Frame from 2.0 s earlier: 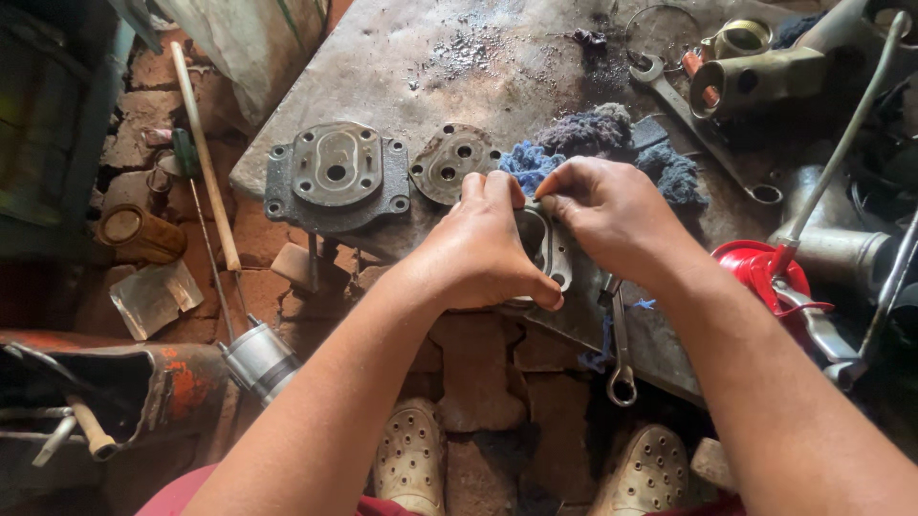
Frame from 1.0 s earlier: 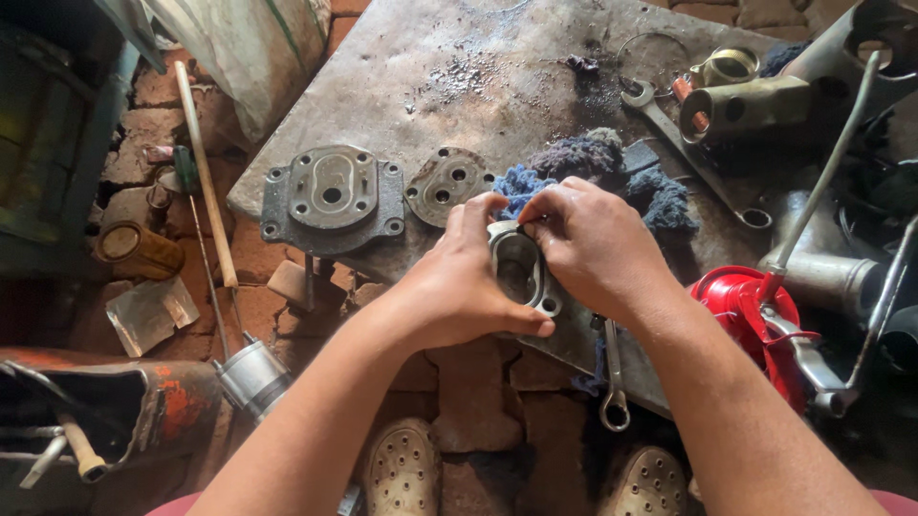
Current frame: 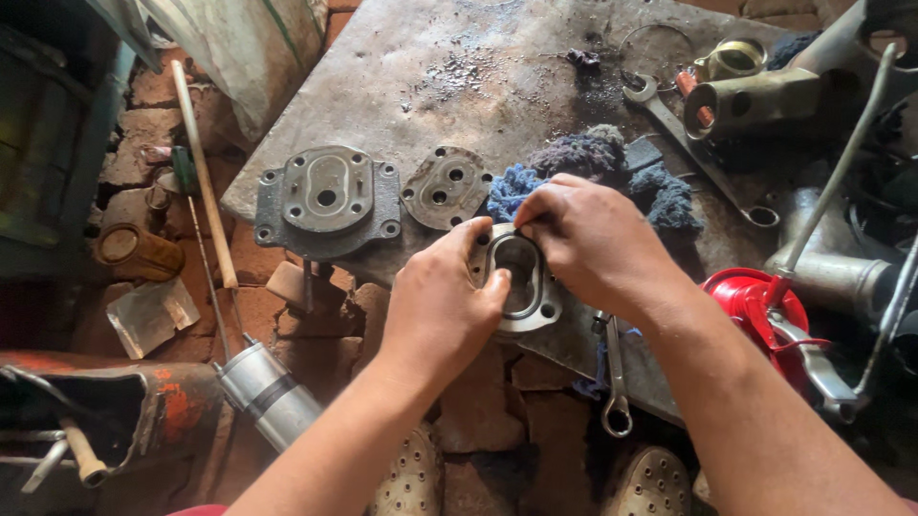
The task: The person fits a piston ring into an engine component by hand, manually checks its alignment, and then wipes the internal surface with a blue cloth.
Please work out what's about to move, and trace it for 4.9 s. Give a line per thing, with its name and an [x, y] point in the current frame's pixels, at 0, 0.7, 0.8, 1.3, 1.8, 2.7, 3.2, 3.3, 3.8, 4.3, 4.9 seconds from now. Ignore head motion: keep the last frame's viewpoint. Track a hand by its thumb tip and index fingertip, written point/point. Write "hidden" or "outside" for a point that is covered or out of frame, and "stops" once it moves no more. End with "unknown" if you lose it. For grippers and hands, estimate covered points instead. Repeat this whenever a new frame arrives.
metal pump housing with oval bore: [514, 278] [511, 284] [513, 291] [513, 291] [513, 291] [536, 281] [493, 256] [494, 256] [505, 289] [504, 319] [490, 312]
thin black seal ring: [512, 275] [513, 279] [510, 278] [473, 269] [429, 205] stops
thin black seal ring: hidden hidden hidden hidden hidden hidden [519, 252] [519, 252] [519, 252] [519, 252] [494, 310]
left hand: [507, 270]/[487, 218] [498, 278]/[478, 279] [495, 276]/[475, 279] [470, 239]/[451, 238] [417, 175]/[390, 179] [561, 322]/[518, 223] [421, 239]/[494, 218] [425, 239]/[503, 221] [483, 298]/[472, 240] [499, 364]/[489, 256] [501, 376]/[448, 255]
right hand: [528, 225]/[522, 224] [513, 219]/[511, 213] [532, 206]/[528, 193] [675, 236]/[678, 221] [682, 272]/[681, 252] [642, 264]/[629, 245] [592, 273]/[578, 263] [580, 269]/[558, 266] [574, 276]/[563, 275] [555, 264]/[546, 262] [542, 322]/[543, 312]

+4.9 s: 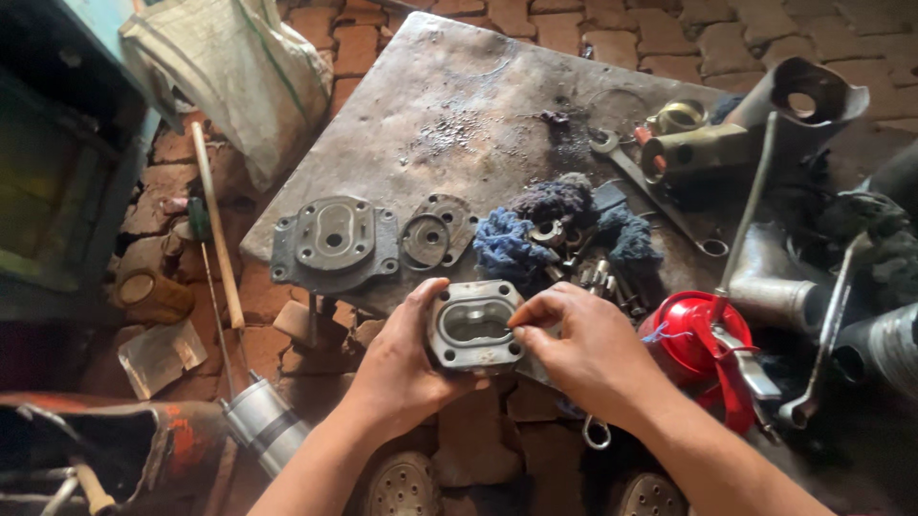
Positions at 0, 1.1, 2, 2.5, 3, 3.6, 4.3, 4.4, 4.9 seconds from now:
thin black seal ring: [476, 321] [477, 312] [474, 314] [481, 314] [484, 313] [487, 311] [456, 215] [450, 194] [438, 208]
left hand: [485, 384]/[437, 278] [486, 374]/[447, 269] [484, 374]/[448, 265] [472, 364]/[457, 326] [477, 370]/[454, 330] [462, 330]/[455, 321] [428, 223]/[440, 230] [421, 214]/[421, 211] [461, 261]/[435, 232]
right hand: [519, 334]/[521, 327] [527, 337]/[521, 328] [510, 338]/[503, 331] [512, 340]/[505, 333] [513, 339]/[506, 334] [515, 332]/[510, 328] [568, 313]/[570, 296] [571, 315]/[574, 300] [593, 314]/[592, 293]

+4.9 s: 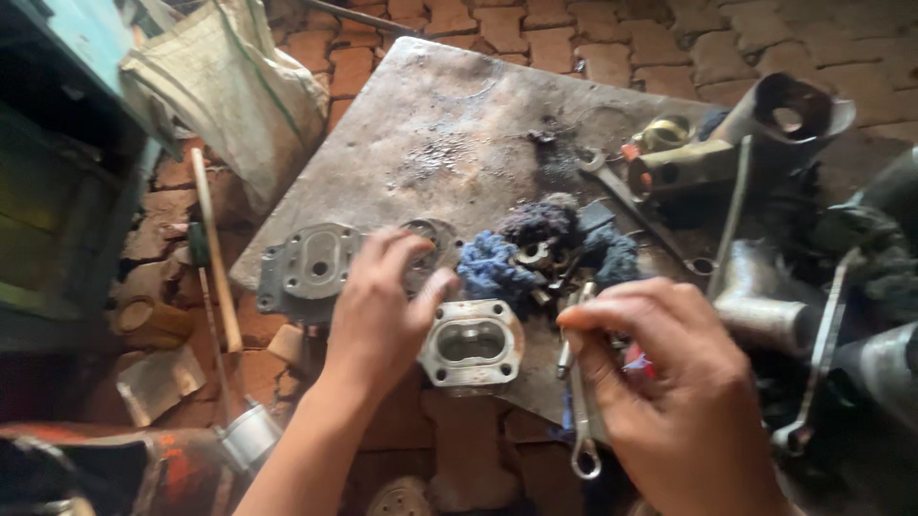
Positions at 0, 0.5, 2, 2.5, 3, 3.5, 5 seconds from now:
metal pump housing with oval bore: [472, 345] [476, 340] hidden [453, 342] [478, 333] [455, 352] [493, 325]
thin black seal ring: [424, 229] [411, 245] stops
blue cloth: [496, 268] [496, 268] [431, 341] [438, 294] [507, 291] [445, 315] [535, 267]
left hand: [449, 281]/[423, 252] [492, 362]/[440, 275] [407, 277]/[354, 223] [463, 389]/[425, 361] [469, 393]/[426, 323] [460, 377]/[423, 313] [515, 370]/[470, 264]
right hand: [575, 338]/[573, 317] [529, 400]/[534, 386] [446, 359]/[445, 329] [456, 313]/[445, 302] [519, 321]/[516, 290] [468, 365]/[438, 346] [572, 276]/[554, 248]

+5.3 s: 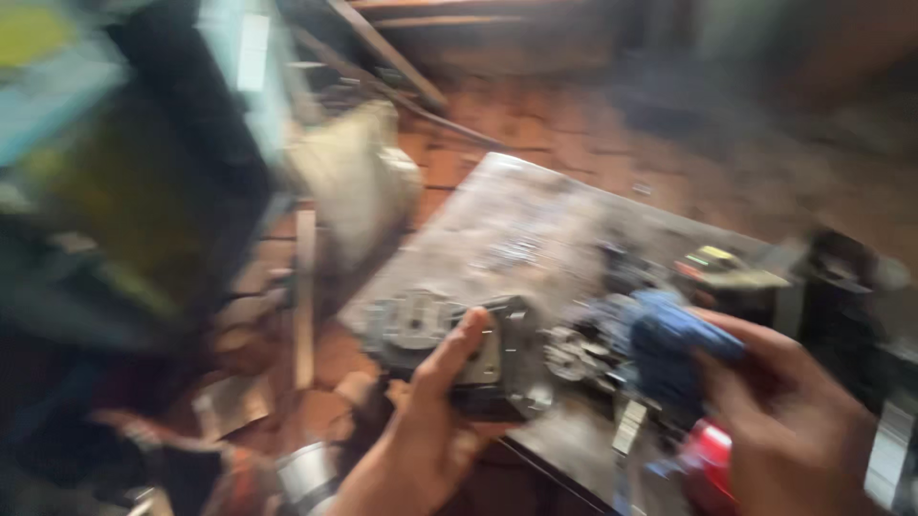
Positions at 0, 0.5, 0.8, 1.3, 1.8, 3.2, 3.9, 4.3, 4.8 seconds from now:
metal pump housing with oval bore: [495, 358] [469, 395] [485, 409] [495, 409] [528, 427] [525, 397] [488, 376] [485, 377] [498, 375]
blue cloth: [671, 348] [495, 400] [520, 399] [544, 404] [582, 397] hidden [515, 428] [516, 407] [486, 432]
left hand: [478, 359]/[494, 320] [464, 461]/[436, 381] [484, 441]/[454, 367] [469, 358]/[510, 342] [529, 388]/[547, 366] [516, 378]/[491, 366] [507, 388]/[470, 362] [514, 387]/[465, 358] [524, 400]/[480, 336]
right hand: [702, 360]/[699, 323] [508, 457]/[493, 414] [551, 426]/[537, 407] [554, 435]/[552, 375] [543, 416]/[556, 338] [539, 398]/[541, 376] [529, 408]/[532, 388] [522, 431]/[531, 398] [483, 453]/[497, 404]

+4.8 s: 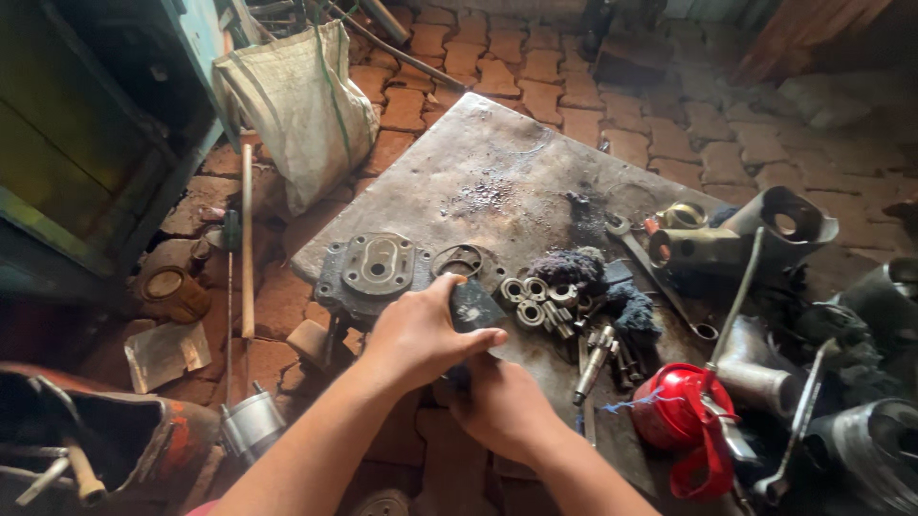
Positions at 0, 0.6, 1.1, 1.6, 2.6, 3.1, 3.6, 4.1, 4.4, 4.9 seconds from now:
metal pump housing with oval bore: [475, 318] [469, 301] [492, 329] [498, 330] [501, 319] [505, 313] stops
blue cloth: [459, 376] [540, 325] [551, 292] [544, 324] [525, 354] hidden hidden hidden hidden hidden
left hand: [502, 342]/[458, 280] [483, 308]/[443, 261] [481, 321]/[457, 301] [490, 320]/[475, 292] [499, 353]/[472, 291] [498, 345]/[472, 283] [494, 344]/[471, 285] [491, 344]/[471, 282] stops
right hand: [456, 394]/[471, 349] [541, 342]/[533, 317] [527, 320]/[539, 289] [532, 361]/[535, 346] [507, 419]/[508, 377] [498, 403]/[500, 349] [490, 402]/[503, 340] [489, 400]/[504, 334] [491, 400]/[503, 336] [493, 406]/[503, 353]

